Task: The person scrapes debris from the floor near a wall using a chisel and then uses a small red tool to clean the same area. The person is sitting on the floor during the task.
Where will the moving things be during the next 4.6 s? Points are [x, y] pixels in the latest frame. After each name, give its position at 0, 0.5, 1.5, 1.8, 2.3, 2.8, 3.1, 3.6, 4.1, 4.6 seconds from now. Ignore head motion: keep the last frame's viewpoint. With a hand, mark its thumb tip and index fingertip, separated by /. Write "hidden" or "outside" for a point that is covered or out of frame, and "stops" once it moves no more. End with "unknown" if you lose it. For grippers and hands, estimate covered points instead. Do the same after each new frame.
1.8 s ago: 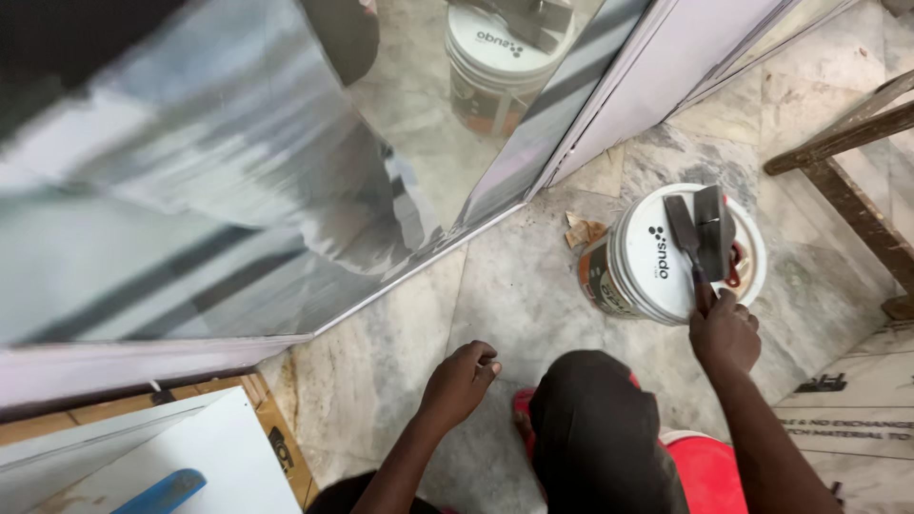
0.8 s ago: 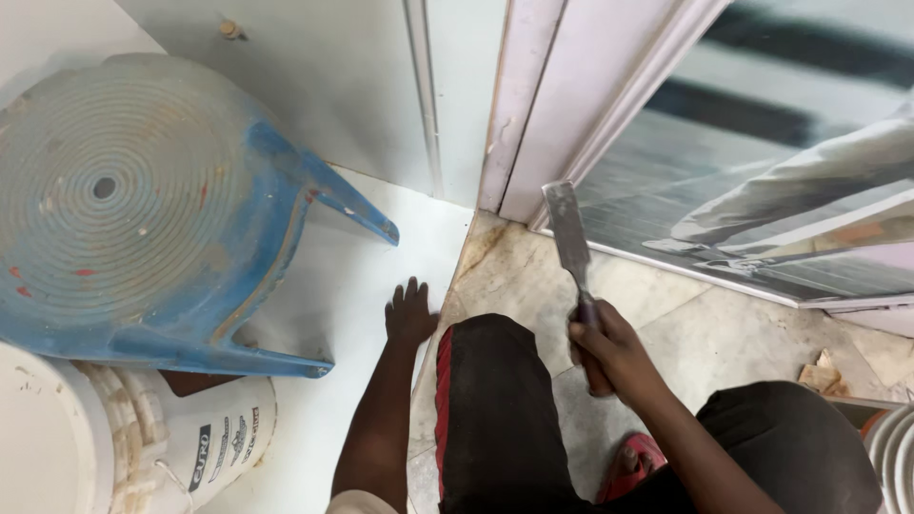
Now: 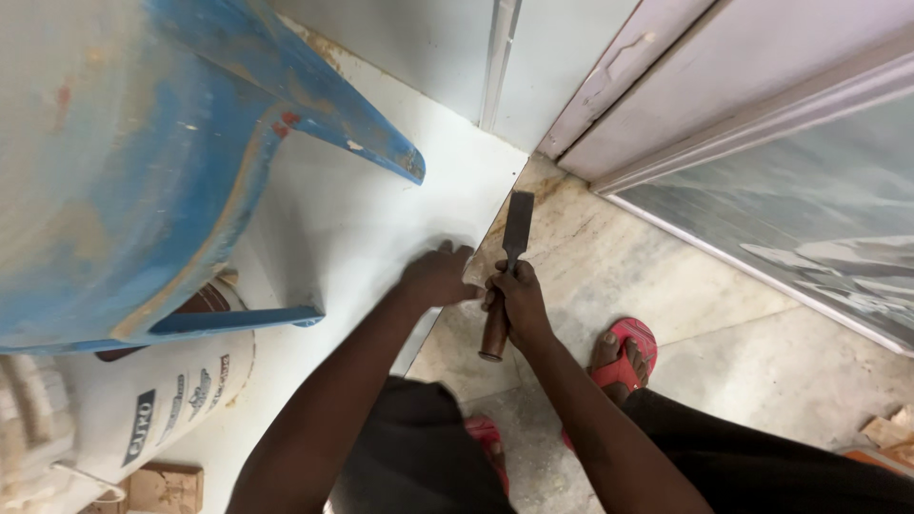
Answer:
wide chisel with wooden handle: [511, 261] [515, 244] [510, 244] [510, 236] [508, 244] [508, 235] [509, 236] [509, 233] [512, 225] [512, 217]
left hand: [475, 297]/[463, 252] [485, 305]/[474, 260] [489, 291]/[491, 248] [491, 284]/[491, 243] [493, 288]/[490, 244] [492, 286]/[488, 241] [494, 284]/[489, 239] [496, 280]/[491, 235] [499, 277]/[493, 231] [501, 265]/[494, 222]
right hand: [497, 275]/[500, 266] [511, 244]/[501, 248] [533, 215]/[523, 223] [531, 207]/[522, 216] [527, 210]/[518, 218] [525, 204]/[516, 214] [525, 202]/[515, 211] [526, 196]/[515, 208] [530, 188]/[517, 207] [530, 185]/[519, 199]

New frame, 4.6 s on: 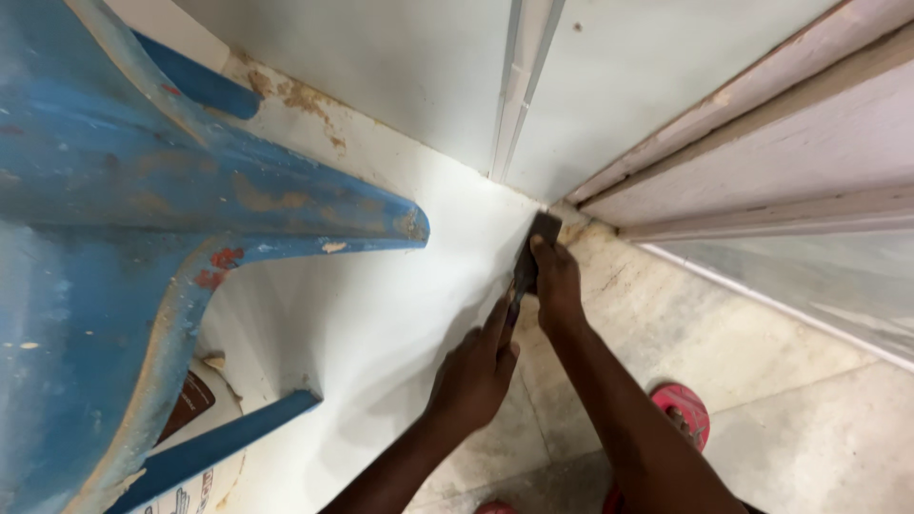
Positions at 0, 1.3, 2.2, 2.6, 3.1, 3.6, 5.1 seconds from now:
wide chisel with wooden handle: [521, 286] [511, 282] [578, 276] [573, 261] [525, 240] stops
left hand: [515, 353]/[500, 296] [497, 343]/[487, 291] [563, 260]/[596, 279] [531, 230]/[562, 226] [503, 228]/[504, 218] [502, 223]/[514, 204] [515, 225]/[515, 214]
right hand: [538, 241]/[528, 256] [526, 233]/[525, 258] [570, 295]/[582, 280] [665, 344]/[636, 266] [554, 279]/[533, 241] [517, 274]/[527, 243] [532, 273]/[545, 237]

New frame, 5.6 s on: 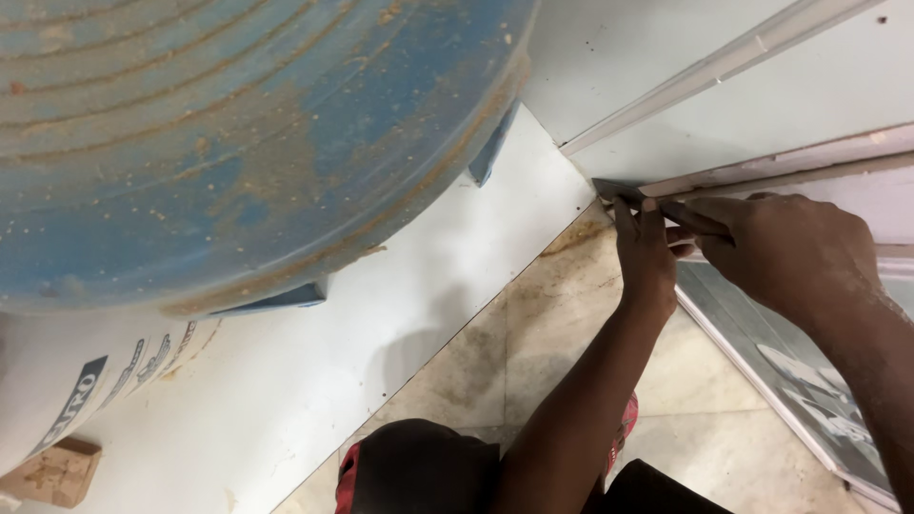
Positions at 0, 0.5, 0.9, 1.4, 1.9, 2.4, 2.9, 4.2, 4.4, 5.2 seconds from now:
wide chisel with wooden handle: [667, 208] [663, 209] [682, 251] [588, 257] [593, 261] [590, 254] [582, 257] [576, 258] [576, 257] [633, 251]
left hand: [652, 199]/[628, 192] [650, 202]/[628, 193] [643, 235]/[630, 234] [598, 264]/[582, 226] [587, 271]/[598, 218] [585, 269]/[596, 216] [588, 270]/[597, 216] [586, 269]/[587, 218] [589, 269]/[591, 217] [600, 224]/[609, 235]
right hand: [693, 232]/[692, 208] [690, 234]/[686, 207] [729, 305]/[742, 283] [540, 324]/[538, 324] [538, 302]/[534, 313] [530, 296]/[531, 298] [522, 302]/[526, 310] [524, 305]/[525, 312] [517, 304]/[520, 306] [686, 321]/[696, 306]

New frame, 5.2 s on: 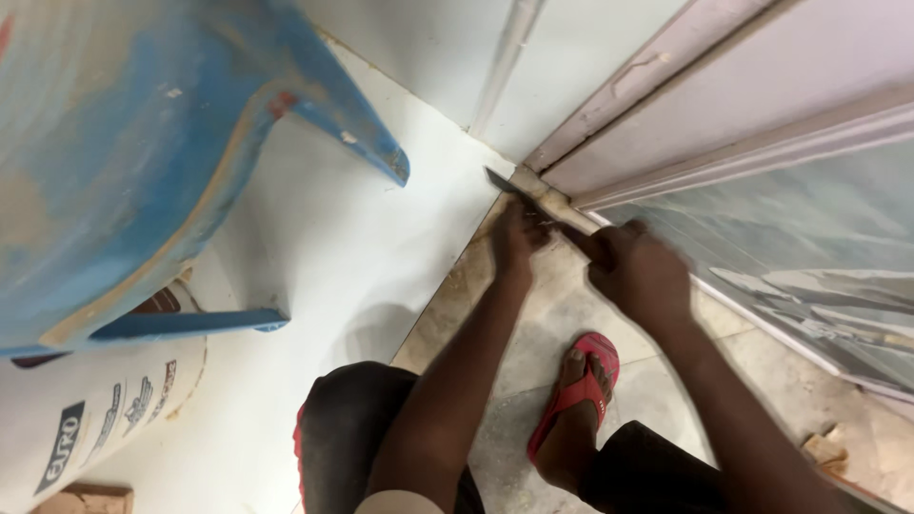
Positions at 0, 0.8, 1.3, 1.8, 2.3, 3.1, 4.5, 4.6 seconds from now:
wide chisel with wooden handle: [543, 214] [544, 167] [556, 185] [591, 272] [596, 196] [577, 200] [718, 318] [721, 317]
left hand: [513, 197]/[531, 204] [543, 168]/[571, 169] [549, 181]/[574, 189] [601, 243]/[609, 264] [582, 172]/[637, 179] [571, 177]/[618, 195] [510, 208]/[524, 166] [516, 207]/[530, 171]
right hand: [594, 266]/[601, 249] [545, 179]/[563, 163] [581, 210]/[597, 189] [625, 329]/[633, 291] [638, 246]/[626, 219] [596, 244]/[590, 213] [723, 387]/[728, 374] [724, 386]/[733, 377]

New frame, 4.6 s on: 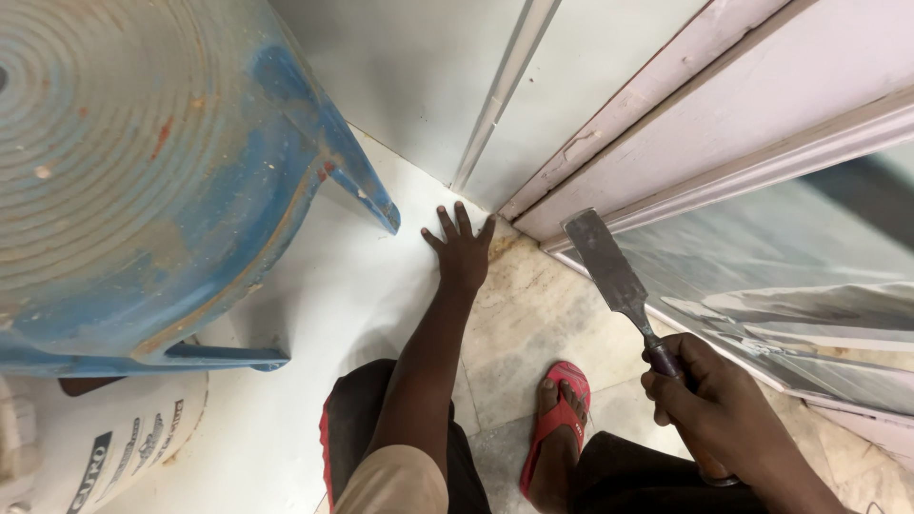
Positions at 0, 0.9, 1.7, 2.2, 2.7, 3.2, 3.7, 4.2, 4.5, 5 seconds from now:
wide chisel with wooden handle: [640, 320] [592, 317] [452, 396] [428, 404] [429, 396] [435, 382] [448, 367] [454, 349] [444, 370] [458, 347]
left hand: [482, 245]/[492, 215] [469, 311]/[474, 275] [457, 458]/[440, 409] [432, 447]/[422, 413] [428, 434]/[423, 400] [434, 424]/[428, 393] [445, 406]/[440, 375] [453, 391]/[449, 360] [443, 410]/[439, 377] [458, 385]/[453, 354]
right hand: [645, 376]/[654, 369] [585, 347]/[581, 339] [446, 391]/[444, 403] [435, 364]/[435, 375] [440, 354]/[438, 363] [445, 343]/[441, 353] [457, 328]/[452, 340] [464, 312]/[458, 325] [455, 331]/[450, 342] [467, 309]/[463, 321]

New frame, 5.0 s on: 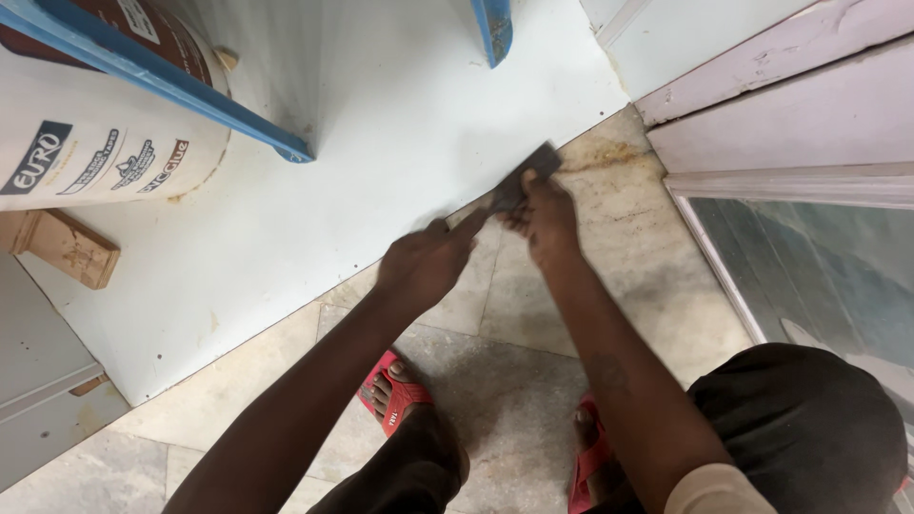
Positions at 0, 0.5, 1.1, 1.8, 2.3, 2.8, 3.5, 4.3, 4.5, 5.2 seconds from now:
wide chisel with wooden handle: [494, 207] [510, 195] [505, 197] [508, 197] [523, 186] [527, 190] [534, 175] [520, 187] [528, 177] [536, 173]
left hand: [471, 247]/[483, 209] [484, 235]/[497, 198] [485, 235]/[498, 197] [487, 236]/[501, 196] [493, 233]/[512, 190] [496, 233]/[516, 189] [506, 222]/[522, 182] [493, 229]/[511, 188] [491, 230]/[513, 184] [504, 216]/[526, 175]
right hand: [528, 170]/[515, 184] [544, 161]/[527, 172] [546, 158]/[533, 170] [551, 153]/[537, 167] [552, 154]/[539, 169] [560, 147]/[545, 162] [566, 147]/[547, 165] [559, 147]/[543, 162] [559, 149]/[542, 165] [573, 141]/[557, 153]

